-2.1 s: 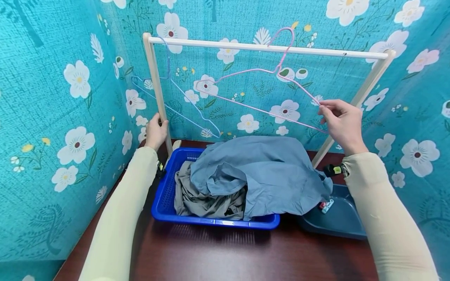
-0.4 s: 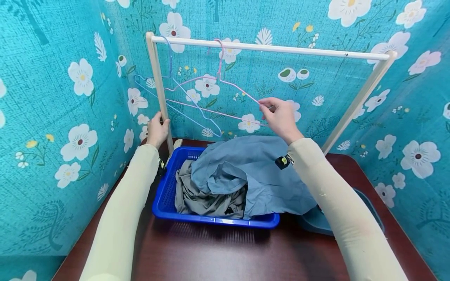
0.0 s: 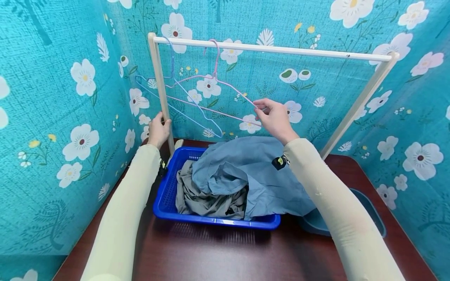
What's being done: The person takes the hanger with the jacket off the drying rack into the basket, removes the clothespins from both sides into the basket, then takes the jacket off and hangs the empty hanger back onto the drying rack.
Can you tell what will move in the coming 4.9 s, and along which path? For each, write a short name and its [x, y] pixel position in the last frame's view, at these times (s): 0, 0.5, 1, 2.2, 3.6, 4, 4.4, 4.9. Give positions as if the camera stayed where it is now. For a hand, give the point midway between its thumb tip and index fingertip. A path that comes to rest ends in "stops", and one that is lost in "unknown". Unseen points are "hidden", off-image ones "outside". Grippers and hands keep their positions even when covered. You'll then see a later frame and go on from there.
blue-gray jacket: [257, 176] [257, 176] [257, 176] [264, 177] [253, 179] [248, 176] [244, 173] [249, 177]
left hand: [172, 117] [172, 117] [170, 124] [226, 160] [248, 165] [232, 158] [219, 153] [239, 165]
right hand: [257, 106] [256, 117] [277, 129] unknown

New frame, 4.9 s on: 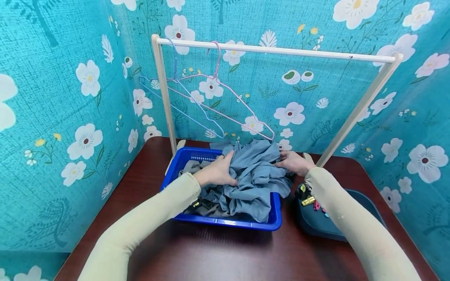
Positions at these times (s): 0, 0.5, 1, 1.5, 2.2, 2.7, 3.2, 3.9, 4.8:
blue-gray jacket: [250, 178] [243, 172] [236, 175] [240, 175] [239, 177] [239, 176] [233, 177] [231, 175] [227, 177]
left hand: [240, 165] [220, 158] [223, 149] [237, 174] [215, 178] [221, 188] [230, 143] [229, 142] unknown
right hand: [277, 161] [278, 158] [262, 178] [251, 180] [278, 172] [275, 176] [257, 194] [254, 183] [264, 160]

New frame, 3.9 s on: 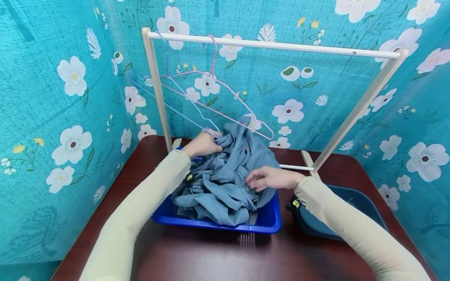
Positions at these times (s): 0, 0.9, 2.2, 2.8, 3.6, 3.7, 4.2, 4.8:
blue-gray jacket: [229, 176] [225, 178] [219, 183] [215, 183] [213, 187] [211, 190] [218, 190] [218, 192]
right hand: [252, 184] [263, 160] [243, 170] [227, 191] [237, 197] [240, 201] [241, 186] [239, 194]

